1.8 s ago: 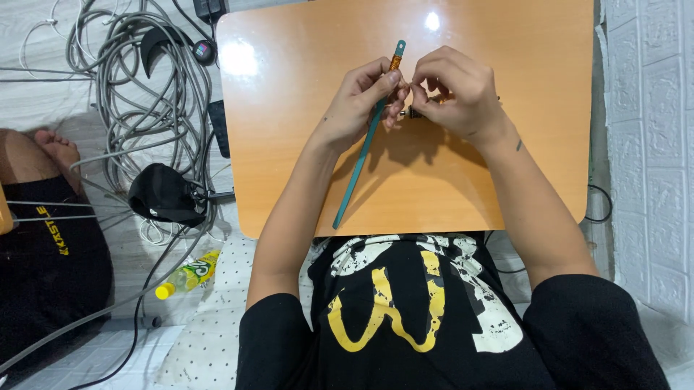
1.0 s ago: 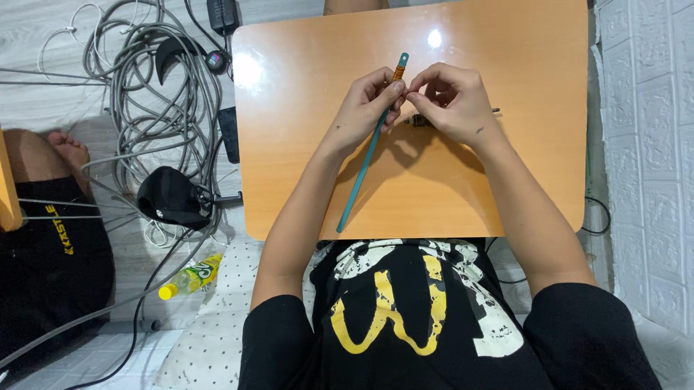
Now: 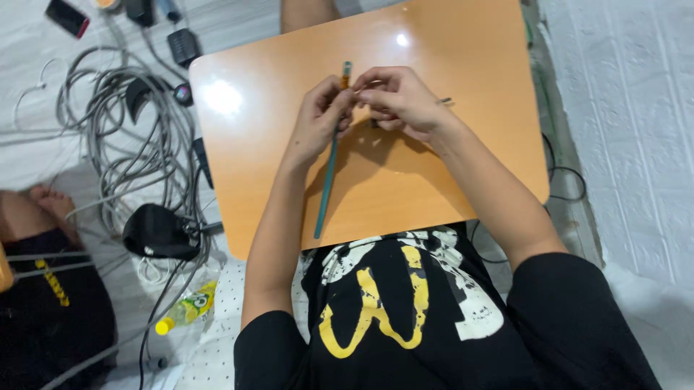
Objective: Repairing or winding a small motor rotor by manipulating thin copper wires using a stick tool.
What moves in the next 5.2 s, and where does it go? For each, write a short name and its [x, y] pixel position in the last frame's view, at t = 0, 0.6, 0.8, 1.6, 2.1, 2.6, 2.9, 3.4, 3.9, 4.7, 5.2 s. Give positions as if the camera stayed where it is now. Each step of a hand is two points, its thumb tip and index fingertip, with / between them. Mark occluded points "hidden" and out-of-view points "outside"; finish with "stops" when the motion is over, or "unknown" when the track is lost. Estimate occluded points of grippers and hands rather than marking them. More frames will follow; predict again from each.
teal hacksaw blade with copper winding: [333, 151] [336, 152] [329, 155] [323, 155] [323, 157] [311, 151] [310, 155] [297, 135] [298, 142] [300, 138] [313, 142]
left hand: [352, 90]/[346, 104] [351, 93]/[352, 100] [345, 94]/[349, 100] [341, 92]/[344, 103] [338, 94]/[343, 111] [320, 94]/[336, 103] [330, 95]/[339, 100] [312, 80]/[321, 84] [294, 71]/[300, 88] [295, 69]/[297, 84] [319, 76]/[314, 93]
right hand: [358, 96]/[357, 92] [359, 98]/[358, 80] [354, 105]/[352, 92] [353, 99]/[350, 101] [361, 102]/[350, 100] [353, 106]/[351, 105] [350, 101]/[353, 97] [351, 98]/[347, 99] [343, 100]/[344, 98] [352, 94]/[354, 95] [351, 91]/[355, 93]

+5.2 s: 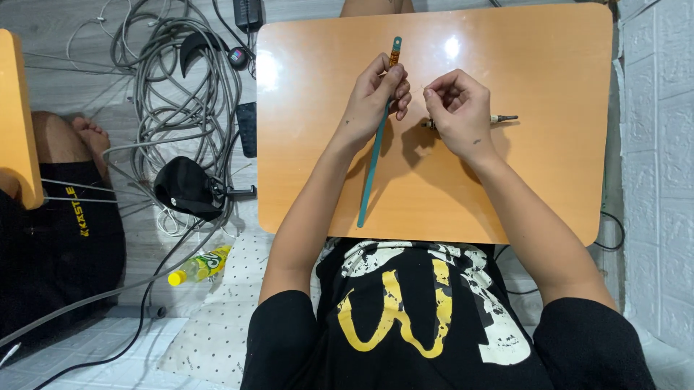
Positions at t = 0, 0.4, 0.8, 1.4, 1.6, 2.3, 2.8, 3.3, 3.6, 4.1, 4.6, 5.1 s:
teal hacksaw blade with copper winding: [378, 132] [378, 131] [380, 130] [378, 132] [379, 134] [384, 137] [387, 139] [387, 138] [388, 138] stops
left hand: [404, 67]/[392, 83] [400, 66]/[394, 80] [400, 69]/[402, 79] [404, 72]/[403, 83] [408, 77]/[408, 85] [415, 80]/[416, 90] [422, 85]/[419, 95] [422, 84]/[418, 92] [423, 86]/[419, 96] [423, 86]/[419, 96] [423, 85]/[417, 95] [425, 88]/[423, 99]
right hand: [426, 89]/[430, 92] [429, 89]/[433, 90] [422, 96]/[423, 86] [423, 90]/[430, 94] [424, 89]/[430, 91] [419, 95]/[420, 90] [425, 97]/[427, 99] [430, 95]/[436, 87] [424, 94]/[434, 94] [433, 94]/[433, 100] [435, 99]/[444, 97] [426, 103]/[440, 96]

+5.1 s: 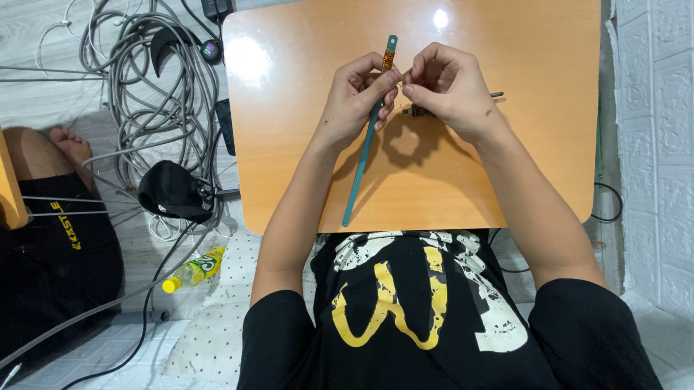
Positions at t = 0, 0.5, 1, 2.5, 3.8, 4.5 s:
right hand: [402, 87]/[416, 79] [413, 89]/[421, 86] [411, 90]/[421, 76] [407, 85]/[411, 94] [408, 93]/[412, 94] [408, 79]/[417, 86]

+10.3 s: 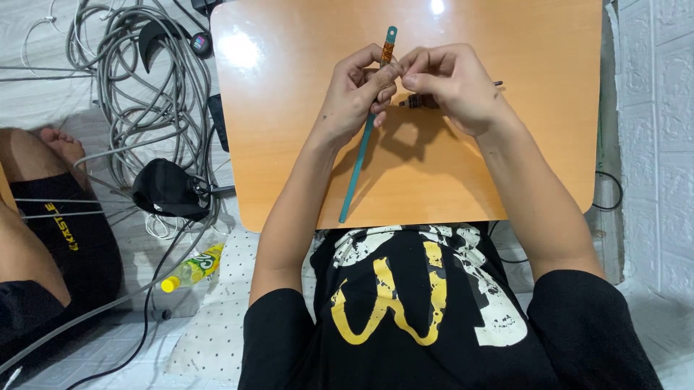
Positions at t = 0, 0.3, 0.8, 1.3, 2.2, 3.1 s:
teal hacksaw blade with copper winding: [368, 126] [367, 125] [308, 102] [267, 93] [250, 65] [286, 92]
copper-wound motor rotor: [447, 94] [447, 94] [447, 94] [453, 94] [460, 84] [479, 100]
thin copper wire: [401, 70] [398, 67] [359, 69] [342, 61] [340, 41] hidden
left hand: [398, 67]/[394, 76] [398, 66]/[396, 77] [332, 44]/[337, 59] [295, 31]/[304, 50] [278, 5]/[291, 24] [359, 60]/[361, 47]
right hand: [403, 82]/[410, 86] [400, 81]/[406, 83] [382, 86]/[372, 99] [383, 80]/[384, 97] [394, 61]/[398, 89] [359, 64]/[350, 73]

